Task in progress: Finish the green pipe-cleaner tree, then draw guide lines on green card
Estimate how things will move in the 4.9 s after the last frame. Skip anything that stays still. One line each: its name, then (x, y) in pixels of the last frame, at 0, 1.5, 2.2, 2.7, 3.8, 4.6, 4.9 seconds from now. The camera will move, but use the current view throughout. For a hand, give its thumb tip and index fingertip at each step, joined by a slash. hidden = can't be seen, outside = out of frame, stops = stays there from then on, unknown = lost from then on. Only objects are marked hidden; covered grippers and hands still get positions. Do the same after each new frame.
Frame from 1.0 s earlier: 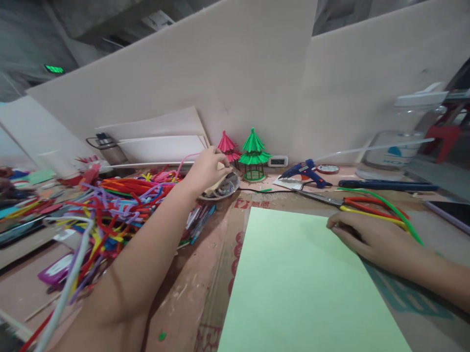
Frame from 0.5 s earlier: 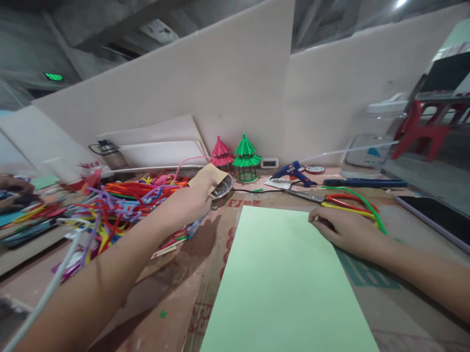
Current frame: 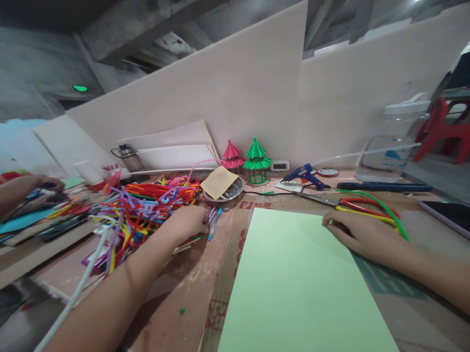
pale purple pen: hidden (334, 223) (331, 210) (367, 220) (357, 224) (358, 222) (375, 221)
left hand: (202, 229)/(203, 225) (316, 251)/(302, 244) (317, 237)/(306, 244) (326, 256)/(325, 244) (328, 256)/(327, 251) (330, 256)/(328, 250) (297, 233)/(291, 217)

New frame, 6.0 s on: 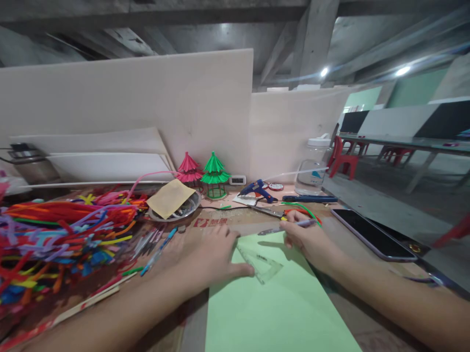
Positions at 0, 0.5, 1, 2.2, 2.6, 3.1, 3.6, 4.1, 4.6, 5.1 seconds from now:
pale purple pen: (288, 228) (286, 232) (275, 257) (275, 248) (281, 273) (275, 269) (271, 267) (271, 264) stops
clear triangle ruler: (261, 264) (275, 277) hidden (258, 274) (254, 275) (250, 268) stops
left hand: (254, 271)/(240, 239) (282, 328)/(272, 289) (270, 305)/(282, 307) (237, 260)/(239, 249) (236, 256)/(240, 250) (232, 251)/(242, 252) (208, 182)/(208, 178) (209, 173)/(208, 174) (204, 174)/(202, 167) (207, 171)/(205, 165)
right hand: (277, 221)/(291, 226) (271, 230)/(267, 229) (272, 268)/(261, 264) (268, 253)/(262, 253) (268, 275)/(265, 279) (266, 274)/(261, 277) (264, 274)/(258, 278) (268, 271)/(260, 279) (266, 269)/(259, 278) (268, 272)/(260, 280)

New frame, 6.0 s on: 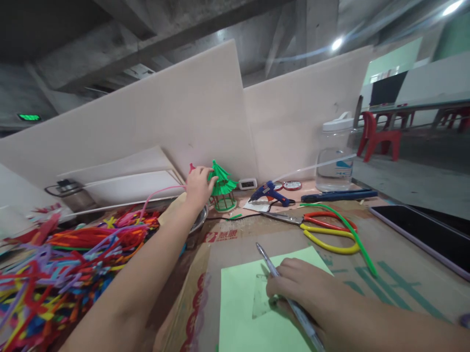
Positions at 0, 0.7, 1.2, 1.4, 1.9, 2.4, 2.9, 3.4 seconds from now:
pale purple pen: (289, 296) (288, 295) (288, 294) (287, 294) (285, 291) (286, 293) (287, 295) (297, 268)
clear triangle ruler: (261, 296) (261, 296) (261, 296) (261, 296) (261, 296) (261, 296) (261, 296) (278, 298)
left hand: (215, 176)/(214, 172) (226, 179)/(225, 180) (218, 162)/(215, 157) (217, 159)/(215, 157) (216, 158)/(212, 154) (216, 161)/(212, 157) (206, 165)/(209, 171) outside/(285, 325)
right hand: (286, 302)/(275, 312) (295, 310)/(276, 311) (289, 306)/(276, 311) (292, 308)/(276, 310) (289, 308)/(278, 311) (287, 304)/(275, 310) (285, 303)/(275, 311) (287, 274)/(280, 270)

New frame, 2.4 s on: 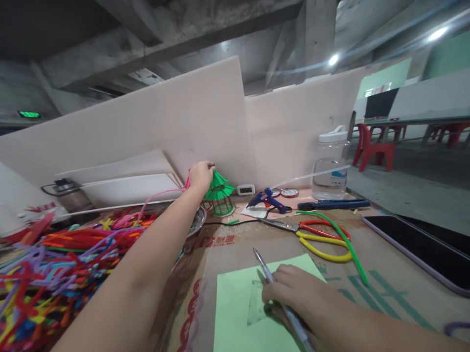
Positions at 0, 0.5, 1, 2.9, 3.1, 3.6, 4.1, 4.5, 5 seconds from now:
light green card sheet: (264, 330) (264, 330) (264, 330) hidden outside outside outside stops
pale purple pen: (282, 299) (283, 301) (293, 275) hidden hidden (319, 237) (285, 251) (294, 264) (310, 261)
clear triangle ruler: (256, 303) (256, 303) (274, 304) hidden hidden hidden (263, 269) (275, 289) (286, 295)
left hand: (216, 166)/(213, 162) (208, 170)/(210, 176) outside/(280, 331) outside outside (258, 334)/outside outside/(268, 281) outside/(304, 332) (262, 307)/(277, 307)
right hand: (282, 311)/(271, 316) (281, 310)/(270, 318) (284, 280)/(276, 277) unknown

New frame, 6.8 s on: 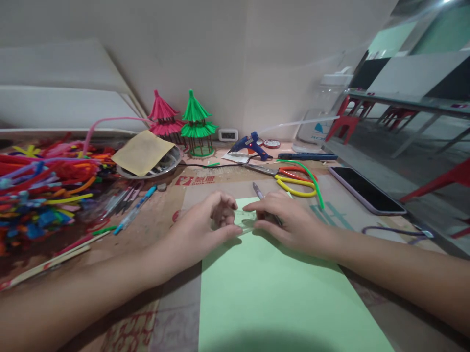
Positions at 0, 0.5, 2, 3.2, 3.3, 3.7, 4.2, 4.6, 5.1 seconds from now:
pale purple pen: (267, 204) (264, 194) (266, 201) (271, 204) (271, 205) (271, 204) (264, 199) stops
clear triangle ruler: (246, 228) (247, 208) (246, 217) (244, 203) (244, 203) (244, 202) (247, 212) (245, 210) (245, 215)
left hand: (241, 227)/(233, 211) (241, 217)/(231, 245) (241, 224)/(236, 245) (232, 209)/(224, 240) (232, 209)/(225, 238) (236, 208)/(226, 237) (237, 216)/(237, 216) (241, 219)/(236, 212) (243, 228)/(232, 219)
right hand: (254, 222)/(245, 211) (264, 211)/(244, 194) (261, 218)/(261, 217) (262, 202)/(275, 196) (263, 204)/(274, 195) (264, 206)/(271, 195) (258, 214)/(249, 209) (259, 211)/(250, 206) (259, 217)/(250, 215)

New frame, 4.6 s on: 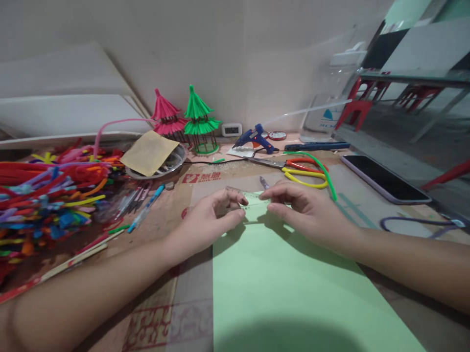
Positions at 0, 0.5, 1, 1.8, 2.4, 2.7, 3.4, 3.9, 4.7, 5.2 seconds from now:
pale purple pen: (269, 192) (269, 190) (269, 189) (268, 189) (269, 192) (266, 190) (266, 189) (269, 186) (265, 190) (274, 202)
clear triangle ruler: (252, 204) (252, 209) (254, 204) (254, 204) (249, 204) (244, 204) (249, 203) (244, 199) (248, 201) (240, 187)
left hand: (249, 213)/(243, 207) (251, 222)/(240, 214) (255, 214)/(244, 208) (256, 213)/(246, 207) (253, 209)/(239, 209) (251, 211)/(236, 214) (252, 210)/(239, 209) (248, 205)/(230, 211) (243, 208)/(240, 216) (233, 188)/(223, 196)
right hand: (267, 205)/(258, 200) (266, 211)/(257, 209) (267, 206)/(258, 204) (267, 206)/(256, 203) (263, 207)/(252, 206) (262, 208)/(250, 208) (259, 207)/(249, 204) (258, 205)/(247, 198) (260, 202)/(258, 201) (272, 186)/(266, 189)

